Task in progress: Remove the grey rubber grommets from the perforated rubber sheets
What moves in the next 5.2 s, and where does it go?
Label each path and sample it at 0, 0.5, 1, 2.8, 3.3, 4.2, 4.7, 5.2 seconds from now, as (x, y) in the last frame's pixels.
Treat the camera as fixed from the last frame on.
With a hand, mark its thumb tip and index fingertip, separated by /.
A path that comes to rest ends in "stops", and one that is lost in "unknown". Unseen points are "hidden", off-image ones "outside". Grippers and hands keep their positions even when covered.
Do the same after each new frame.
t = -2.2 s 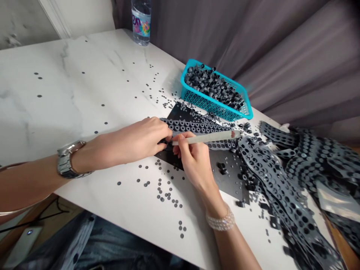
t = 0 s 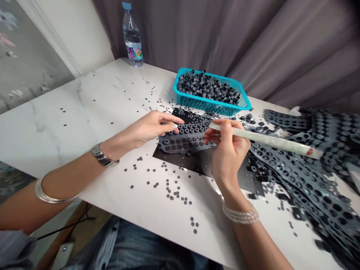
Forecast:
white wrapped pick tool: (262, 139) (234, 129) (206, 130) (332, 178) (340, 187) (304, 184) (316, 194) (272, 193)
left hand: (178, 128)/(183, 122) (164, 143)/(170, 140) (165, 144)/(169, 144) (157, 116)/(163, 109) (219, 48)/(217, 57) (162, 124)/(166, 127) (179, 81)/(182, 81) (183, 109)/(189, 105)
right hand: (227, 121)/(215, 126) (201, 121)/(192, 126) (182, 133)/(176, 144) (282, 144)/(269, 158) (311, 152)/(292, 157) (277, 153)/(266, 155) (292, 156)/(276, 154) (254, 157)/(243, 152)

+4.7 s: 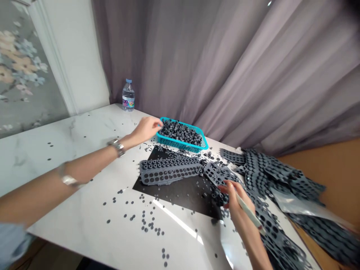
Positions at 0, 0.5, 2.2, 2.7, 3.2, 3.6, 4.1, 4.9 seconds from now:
white wrapped pick tool: (246, 210) (224, 214) (218, 226) (230, 216) (197, 194) (246, 209) (227, 208) (214, 178)
grey perforated rubber sheet: (170, 170) (170, 170) (172, 168) (164, 171) (154, 174) (143, 174) (140, 173) (140, 172)
left hand: (160, 129)/(162, 129) (163, 147)/(167, 145) (161, 173)/(157, 172) unknown
right hand: (229, 182)/(225, 182) (209, 185)/(205, 182) (207, 193)/(201, 192) (219, 188)/(218, 182) (186, 173)/(182, 172) (227, 182)/(222, 179) (216, 180)/(211, 176) (195, 167)/(195, 171)

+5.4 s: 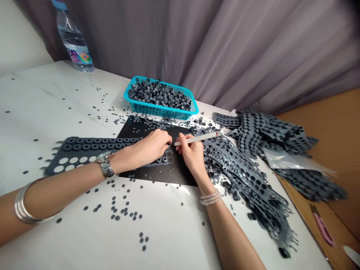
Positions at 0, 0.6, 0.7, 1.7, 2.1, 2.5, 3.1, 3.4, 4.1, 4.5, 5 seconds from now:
white wrapped pick tool: (200, 138) (195, 137) (194, 134) (210, 137) (226, 139) (202, 133) (196, 131) (192, 128) (203, 134) (195, 131) (189, 131)
grey perforated rubber sheet: (110, 151) (112, 150) (113, 151) (125, 156) (125, 156) (125, 156) (118, 150) (118, 149) (127, 153) (127, 153) (118, 148)
left hand: (167, 145)/(171, 147) (169, 145)/(169, 149) (168, 143)/(168, 148) (169, 132)/(168, 132) (177, 137)/(185, 129) (168, 134)/(171, 135) (169, 141)/(171, 143) (169, 139)/(168, 144) (162, 123)/(164, 121) (161, 123)/(164, 123) (164, 144)/(166, 146)
right hand: (180, 134)/(178, 144) (178, 134)/(179, 146) (177, 133)/(179, 146) (192, 127)/(185, 137) (203, 126)/(197, 132) (184, 128)/(179, 136) (178, 132)/(173, 139) (177, 132)/(173, 139) (185, 128)/(178, 134) (177, 130)/(172, 137) (173, 134)/(170, 142)

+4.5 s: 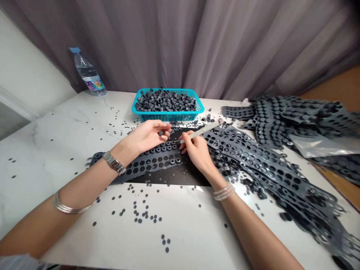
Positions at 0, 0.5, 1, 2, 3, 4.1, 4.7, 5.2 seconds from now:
white wrapped pick tool: (202, 130) (197, 131) (198, 129) (259, 124) (196, 128) (207, 130) (197, 132) (193, 131)
grey perforated rubber sheet: (141, 161) (133, 157) (145, 158) (138, 159) (136, 158) (146, 164) (136, 161) (133, 159)
left hand: (168, 128)/(170, 128) (175, 147)/(177, 149) (171, 124)/(170, 125) (201, 159)/(211, 145) (175, 143)/(179, 147) (169, 126)/(169, 128) (173, 149)/(176, 151) (174, 147)/(176, 152)
right hand: (184, 132)/(181, 140) (181, 136)/(179, 145) (182, 136)/(179, 144) (225, 120)/(215, 129) (181, 134)/(179, 141) (189, 132)/(187, 142) (179, 138)/(178, 147) (178, 139)/(177, 147)

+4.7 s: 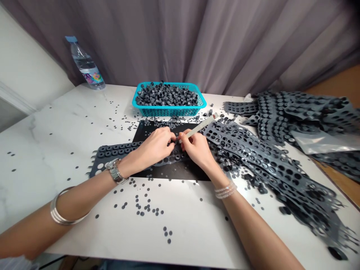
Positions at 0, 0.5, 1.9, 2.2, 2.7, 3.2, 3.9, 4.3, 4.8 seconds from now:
white wrapped pick tool: (199, 127) (195, 126) (203, 130) (202, 131) (207, 129) (204, 130) (211, 127) (231, 125) (230, 125)
grey perforated rubber sheet: (138, 155) (135, 153) (151, 161) (151, 162) (150, 162) (142, 157) (155, 161) stops
handful of grey rubber grommets: hidden hidden (166, 141) (168, 141) (164, 140) (162, 136) (157, 131) (168, 133) (172, 134)
left hand: (174, 144)/(177, 146) (176, 142)/(177, 147) (178, 129)/(178, 131) (177, 131)/(178, 132) (172, 132)/(178, 131) (179, 145)/(179, 145) (172, 121)/(171, 122) (172, 125)/(176, 123) (169, 121)/(181, 122)
right hand: (181, 133)/(180, 143) (180, 134)/(179, 142) (189, 139)/(188, 147) (189, 140)/(189, 147) (187, 134)/(185, 142) (185, 135)/(184, 144) (190, 130)/(187, 139) (205, 123)/(200, 132) (203, 125)/(198, 133)

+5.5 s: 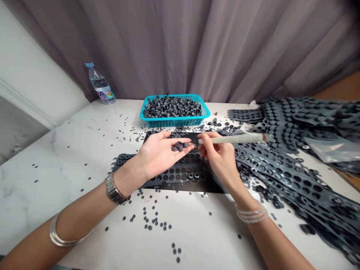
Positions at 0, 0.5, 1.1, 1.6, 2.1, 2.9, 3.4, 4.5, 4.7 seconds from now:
white wrapped pick tool: (235, 139) (198, 166) (239, 169) (267, 142) (215, 141) (212, 143) (211, 143) (202, 145) (203, 142)
grey perforated rubber sheet: (163, 173) (163, 173) (163, 173) (163, 173) (155, 174) (152, 170) (152, 169) (155, 170) (159, 171)
left hand: (172, 132)/(186, 136) (177, 133)/(189, 133) (166, 79)/(170, 87) (157, 100)/(159, 96) (181, 155)/(184, 157) (150, 134)/(154, 135) (156, 103)/(161, 99) (181, 154)/(181, 158) (180, 147)/(181, 149)
right hand: (204, 136)/(198, 141) (186, 151)/(185, 153) (239, 159)/(239, 165) (235, 129)/(224, 142) (191, 143)/(193, 152) (190, 145)/(192, 154) (190, 145)/(192, 154) (188, 148)/(189, 156) (188, 147)/(189, 155)

